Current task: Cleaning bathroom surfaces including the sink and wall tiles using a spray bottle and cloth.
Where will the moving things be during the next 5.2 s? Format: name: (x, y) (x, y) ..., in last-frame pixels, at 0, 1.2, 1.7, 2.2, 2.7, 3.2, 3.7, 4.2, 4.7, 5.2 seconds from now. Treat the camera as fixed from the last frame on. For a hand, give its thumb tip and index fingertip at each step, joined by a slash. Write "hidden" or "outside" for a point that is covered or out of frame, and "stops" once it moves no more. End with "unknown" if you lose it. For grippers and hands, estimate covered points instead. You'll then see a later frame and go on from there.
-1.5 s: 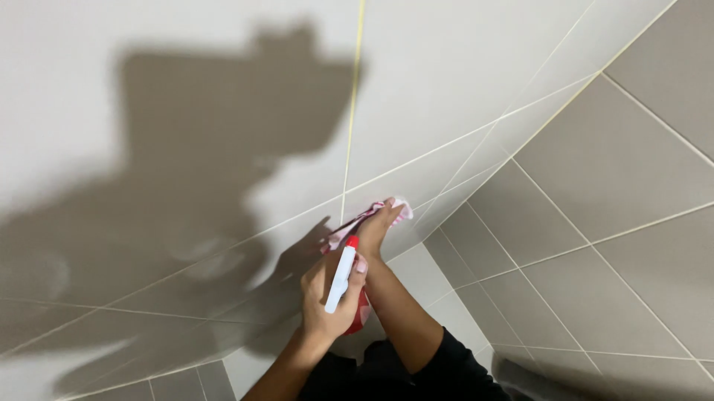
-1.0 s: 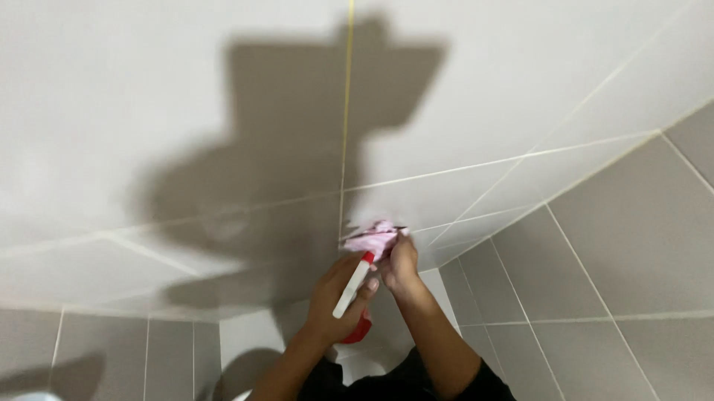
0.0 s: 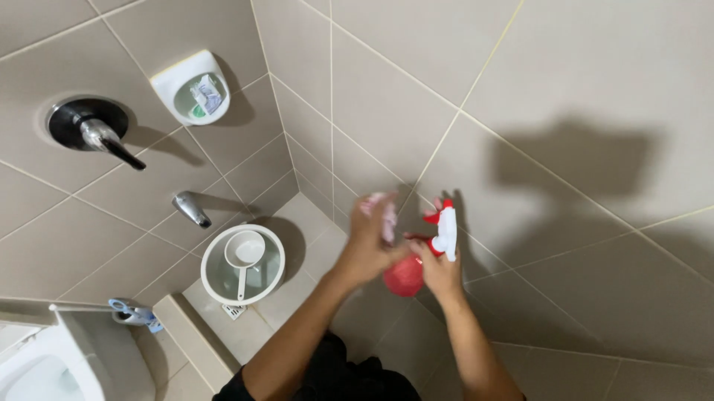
red spray bottle with white trigger head: (422, 254) (434, 222) (437, 223) (432, 221) (436, 222) (441, 225) (424, 227) (384, 168) (349, 137) (367, 175)
pink and white striped cloth: (383, 216) (325, 27) (332, 56) (349, 67) (403, 72) (353, 13) (334, 12) (355, 170) (297, 139) outside
left hand: (411, 248)/(390, 193) (345, 39)/(321, 20) (343, 44)/(318, 48) (358, 65)/(334, 68) (409, 91)/(378, 64) (371, 15)/(339, 2) (351, 13)/(323, 4) (340, 149)/(353, 154) (280, 126)/(298, 124) outside
right hand: (418, 243)/(430, 209) (425, 212)/(433, 187) (424, 215)/(432, 184) (422, 213)/(431, 186) (426, 221)/(436, 189) (425, 226)/(438, 194) (414, 224)/(427, 193) (369, 155)/(371, 134) (339, 122)/(341, 108) (358, 165)/(361, 149)

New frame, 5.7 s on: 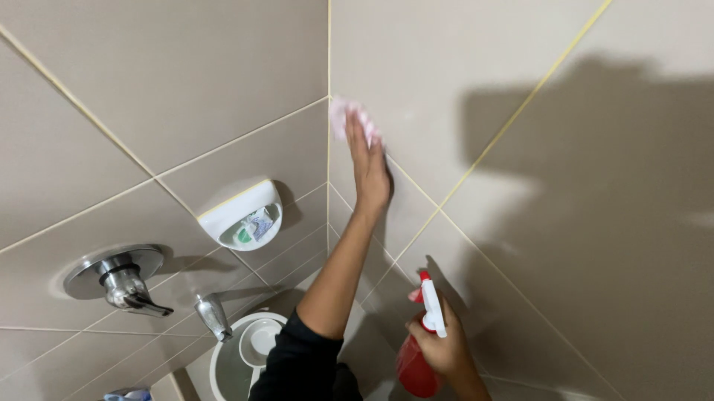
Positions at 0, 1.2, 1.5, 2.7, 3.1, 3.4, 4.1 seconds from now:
red spray bottle with white trigger head: (423, 340) (467, 377) outside outside outside outside outside
pink and white striped cloth: (353, 123) (412, 190) (401, 260) (522, 270) (440, 282) (412, 203) (502, 141)
left hand: (371, 144)/(351, 122) (430, 214)/(408, 186) (419, 254)/(396, 241) (546, 296)/(519, 260) (454, 271)/(430, 258) (434, 212)/(407, 193) (543, 146)/(520, 103)
right hand: (412, 323)/(419, 291) (453, 370)/(454, 331) outside/(506, 386) outside outside outside outside

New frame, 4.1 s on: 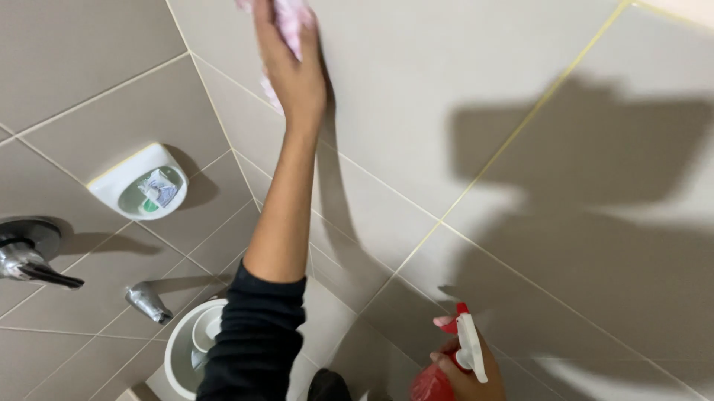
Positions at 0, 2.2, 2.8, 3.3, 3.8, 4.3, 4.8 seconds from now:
red spray bottle with white trigger head: (451, 361) hidden hidden outside outside outside outside
pink and white striped cloth: (286, 31) outside (356, 67) (412, 113) outside outside outside
left hand: (322, 29)/outside outside (391, 90)/(392, 49) (453, 143)/(462, 109) outside outside outside

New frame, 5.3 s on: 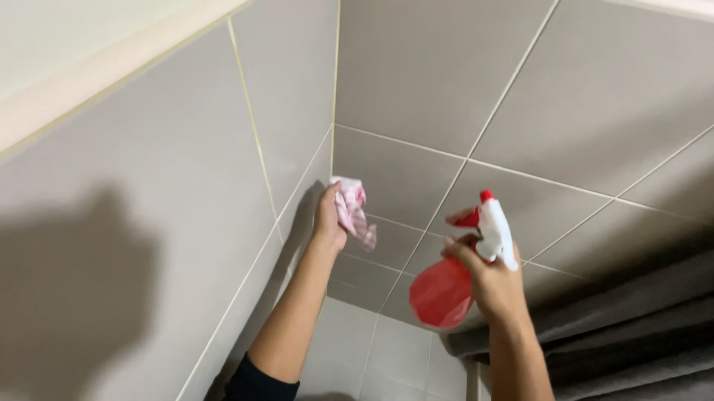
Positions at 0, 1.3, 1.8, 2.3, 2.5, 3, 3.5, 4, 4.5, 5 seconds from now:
red spray bottle with white trigger head: (461, 267) (443, 244) (464, 268) (486, 267) (490, 280) (403, 248) (406, 265) (458, 295) (461, 337) outside
pink and white striped cloth: (353, 208) (351, 40) (376, 43) (521, 78) (393, 38) (255, 138) (279, 104) (353, 119) (281, 84) outside
left hand: (338, 185)/(346, 182) (396, 65)/(400, 15) (434, 66)/(428, 12) (535, 109)/(569, 65) (431, 69)/(436, 11) (241, 131)/(235, 111) (285, 119)/(269, 85) (381, 146)/(382, 112) (312, 97)/(285, 58) outside
right hand: (447, 243)/(460, 213) (432, 225)/(439, 201) (454, 250)/(461, 222) (476, 255)/(489, 219) (486, 263)/(500, 228) (391, 235)/(395, 217) (396, 250)/(400, 231) (451, 277)/(459, 253) (456, 321)/(463, 290) outside/(599, 381)

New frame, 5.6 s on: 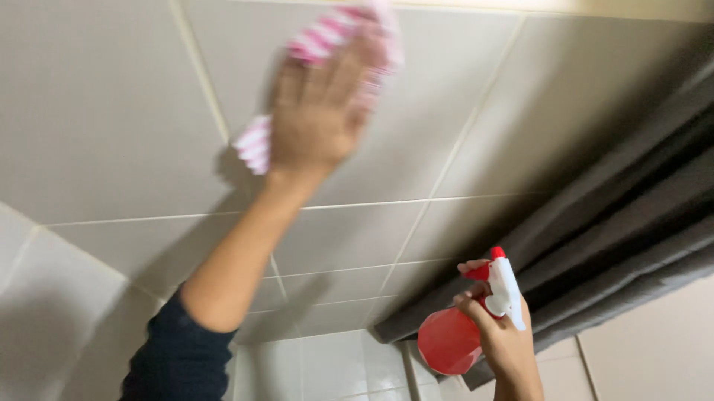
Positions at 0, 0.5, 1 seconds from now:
red spray bottle with white trigger head: (469, 317) (446, 302) (494, 304)
pink and white striped cloth: (326, 72) (270, 114) (491, 122)
left hand: (366, 96)/(364, 43) (319, 130)/(290, 91) (506, 144)/(534, 122)
right hand: (460, 302)/(469, 270) (434, 291)/(435, 261) (481, 289)/(493, 262)

